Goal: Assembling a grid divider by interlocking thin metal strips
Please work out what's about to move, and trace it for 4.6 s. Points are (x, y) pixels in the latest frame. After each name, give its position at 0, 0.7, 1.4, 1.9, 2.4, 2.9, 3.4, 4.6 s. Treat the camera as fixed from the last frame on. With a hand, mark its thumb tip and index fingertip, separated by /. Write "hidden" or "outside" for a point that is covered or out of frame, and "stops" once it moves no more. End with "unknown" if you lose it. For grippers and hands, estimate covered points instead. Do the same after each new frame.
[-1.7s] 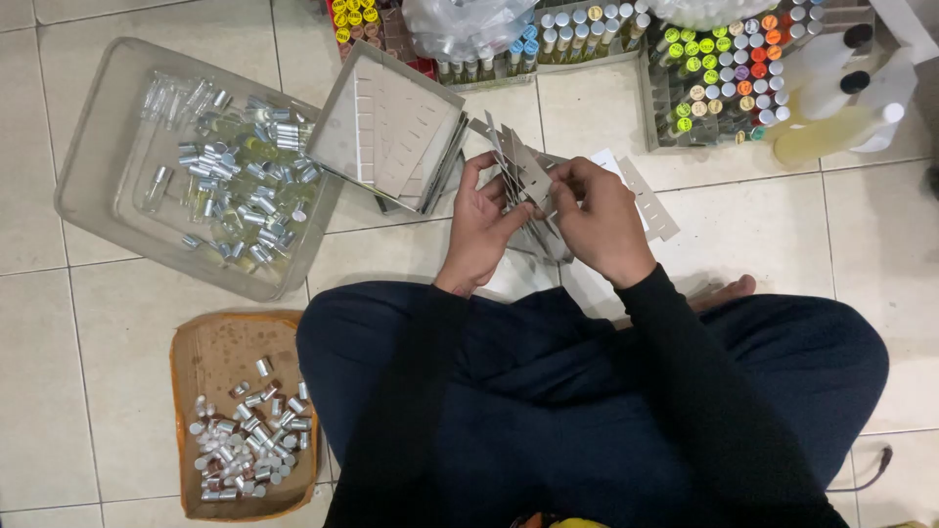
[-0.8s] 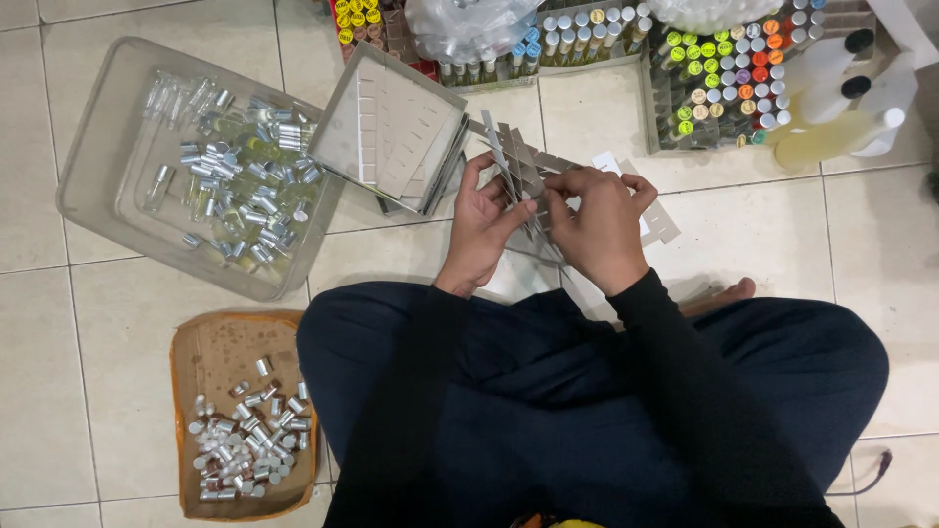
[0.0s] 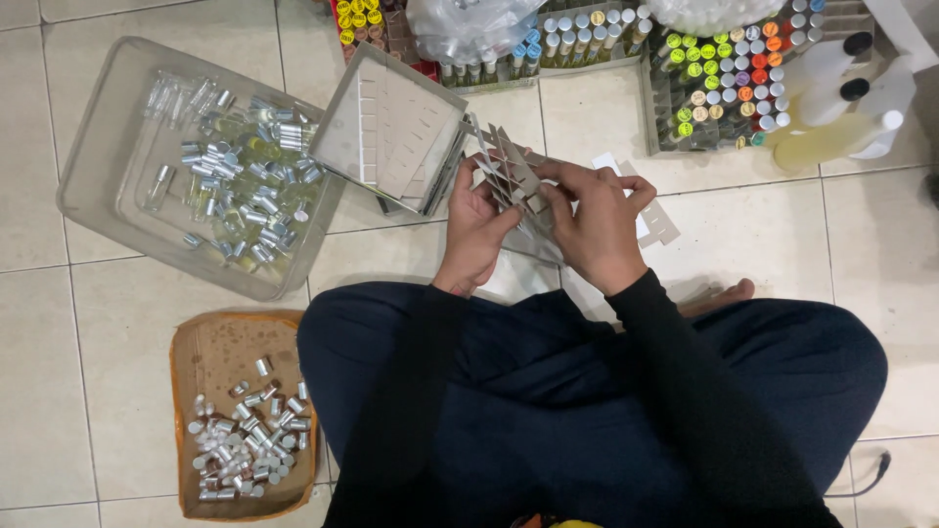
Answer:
left hand: (524, 211)/(497, 155) (527, 202)/(485, 155) (525, 201)/(484, 154) (526, 197)/(477, 153) (524, 198)/(483, 154) (524, 196)/(476, 146) (514, 183)/(481, 150) (515, 181)/(477, 152)
right hand: (543, 187)/(534, 177) (540, 206)/(531, 179) (542, 200)/(532, 171) (535, 205)/(526, 175) (538, 200)/(542, 178) (532, 199)/(526, 192) (543, 203)/(539, 178) (537, 210)/(544, 174)

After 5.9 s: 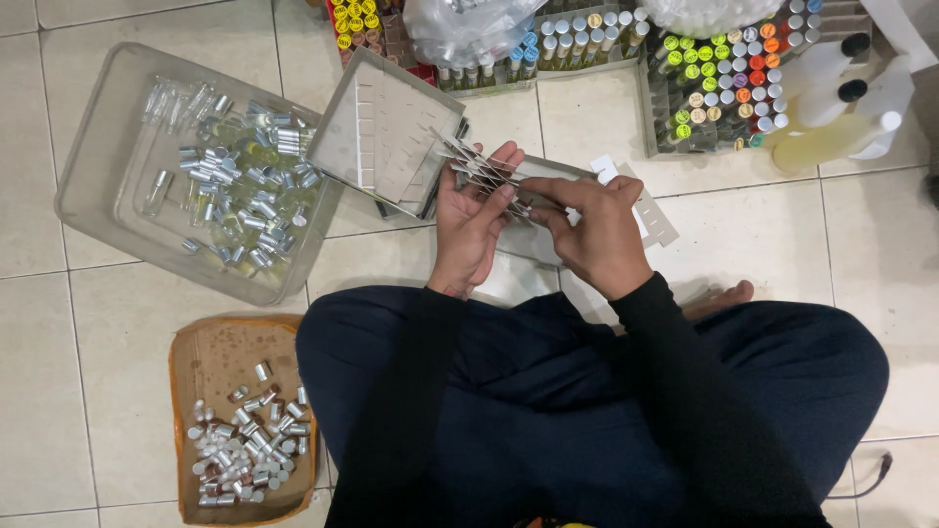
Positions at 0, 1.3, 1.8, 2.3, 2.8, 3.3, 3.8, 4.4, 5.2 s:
left hand: (513, 189)/(478, 154) (525, 210)/(486, 154) (524, 206)/(487, 153) (520, 204)/(485, 153) (520, 204)/(486, 152) (520, 203)/(485, 151) (519, 201)/(485, 150) (519, 202)/(482, 153) (511, 196)/(473, 151)
right hand: (530, 214)/(523, 185) (535, 207)/(522, 182) (539, 197)/(521, 188) (535, 201)/(520, 183) (539, 200)/(523, 182) (539, 197)/(525, 179) (527, 199)/(519, 183) (525, 209)/(516, 199) (547, 213)/(538, 196)

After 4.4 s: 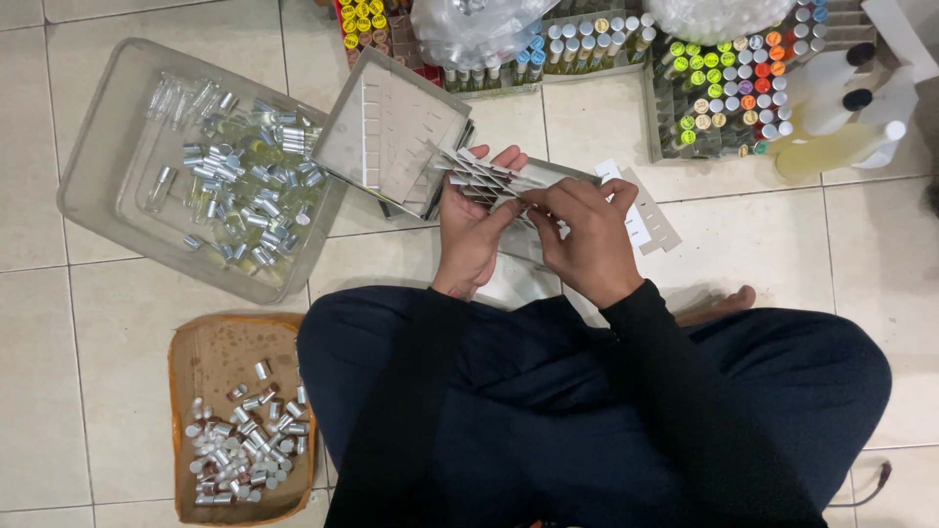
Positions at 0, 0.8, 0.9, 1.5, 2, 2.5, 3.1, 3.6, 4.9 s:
interlocked strip grid divider: (494, 183) (496, 187) (496, 187) (498, 185) (497, 182) (508, 191) (504, 193) (504, 191) (518, 193)
left hand: (524, 204)/(488, 154) (515, 198)/(479, 152) (514, 197)/(478, 153) (527, 204)/(492, 152) (522, 196)/(494, 152) (529, 203)/(509, 155) (511, 190)/(493, 154) (509, 189)/(493, 152) (526, 209)/(512, 157)
right hand: (530, 211)/(521, 202) (552, 216)/(543, 199) (549, 216)/(538, 199) (540, 208)/(529, 197) (539, 211)/(532, 208) (548, 198)/(537, 177) (555, 213)/(561, 174) (550, 231)/(559, 228) (550, 225)/(560, 183)

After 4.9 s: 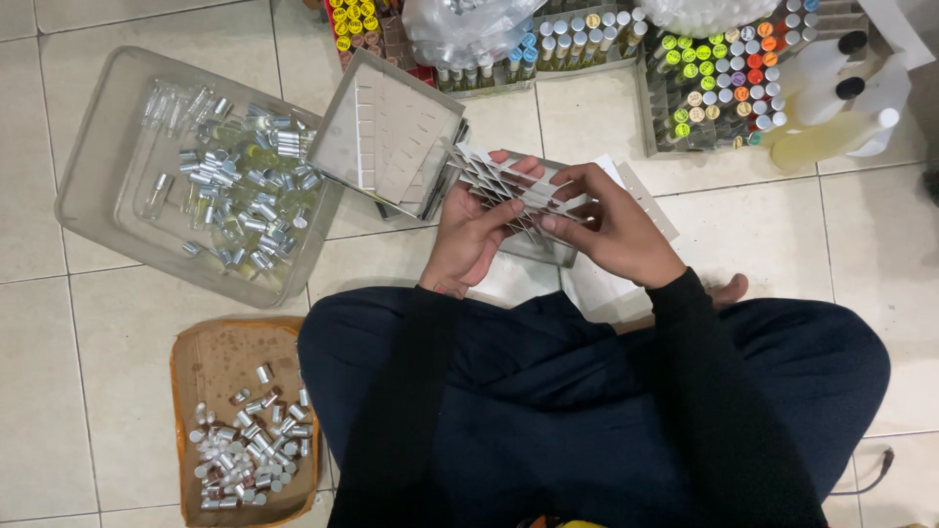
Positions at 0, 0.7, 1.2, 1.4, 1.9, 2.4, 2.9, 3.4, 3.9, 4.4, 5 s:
interlocked strip grid divider: (512, 191) (519, 210) (514, 205) (514, 206) (520, 207) (527, 209) (520, 207) (521, 206) (516, 199) stops
white slotted strip: hidden hidden (613, 186) (611, 187) (602, 179) (560, 197) (548, 198) (550, 195) (545, 194) stops
left hand: (520, 206)/(506, 155) (526, 214)/(517, 170) (522, 211)/(514, 167) (525, 212)/(514, 167) (528, 213)/(516, 166) (538, 217)/(521, 166) (539, 217)/(520, 176) (546, 216)/(527, 181) (542, 212)/(521, 176) stops
right hand: (545, 222)/(554, 179) (566, 206)/(565, 179) (618, 216)/(637, 202) (624, 215)/(635, 201) (599, 202)/(614, 184) (574, 219)/(580, 203) (563, 220)/(566, 207) (565, 219)/(569, 206) (556, 221)/(563, 210) stops

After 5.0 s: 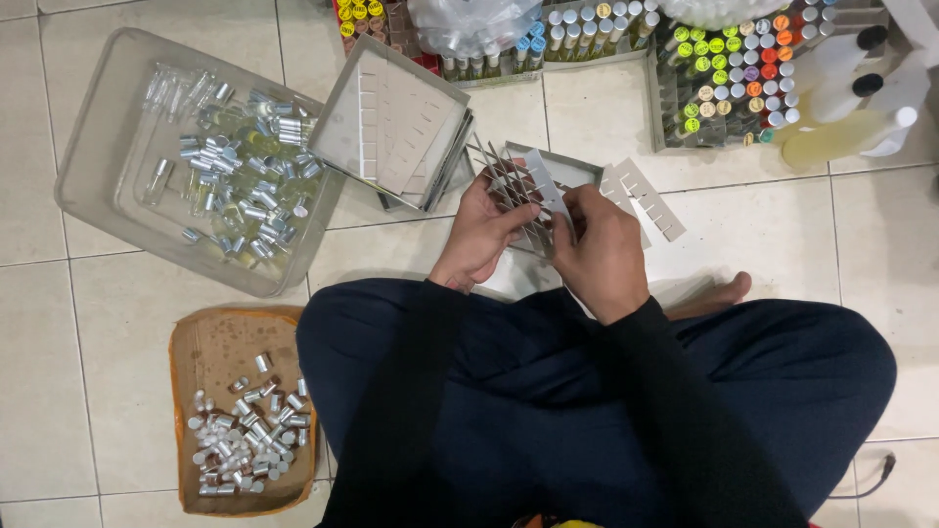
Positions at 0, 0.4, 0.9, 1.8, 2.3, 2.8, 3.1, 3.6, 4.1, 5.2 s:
white slotted strip: (547, 189) (548, 189) (545, 193) (546, 210) (547, 210) (545, 206) (543, 200) (541, 203) (539, 205) hidden
left hand: (543, 210)/(525, 163) (545, 210)/(526, 165) (547, 210)/(528, 166) (538, 204)/(519, 159) (540, 207)/(524, 158) (538, 205)/(521, 159) (541, 204)/(523, 164) (541, 205)/(523, 158) (531, 195)/(512, 153) (516, 187)/(503, 144)
right hand: (559, 219)/(565, 208) (558, 220)/(564, 207) (552, 221)/(556, 208) (566, 228)/(565, 214) (564, 218)/(563, 202) (562, 222)/(563, 217) (559, 220)/(565, 224) (554, 224)/(562, 227) (567, 224)/(567, 221) (564, 250)/(570, 223)

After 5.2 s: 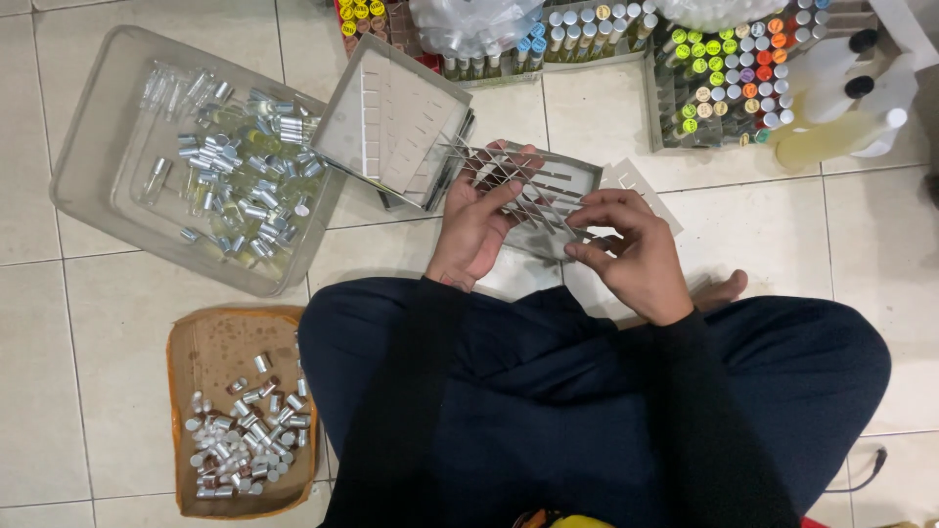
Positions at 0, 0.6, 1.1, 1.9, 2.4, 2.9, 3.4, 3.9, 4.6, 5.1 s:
gray slotted strip: (648, 195) (648, 195) (648, 195) (641, 194) (644, 192) (658, 166) (618, 181) (576, 183) (557, 168) (604, 162)
left hand: (519, 186)/(506, 143) (519, 187)/(505, 145) (531, 196)/(515, 146) (530, 197)/(518, 149) (530, 198)/(516, 149) (532, 200)/(518, 150) (535, 204)/(524, 152) (539, 212)/(532, 155) (526, 203)/(516, 153) (525, 198)/(509, 148)
right hand: (566, 249)/(573, 221) (570, 240)/(577, 212) (555, 227)/(551, 195) (656, 211)/(663, 186) (660, 208)/(660, 199) (646, 182)/(680, 122) (600, 215)/(585, 173) (595, 199)/(592, 181) (563, 198)/(575, 182) (603, 160)/(611, 155)

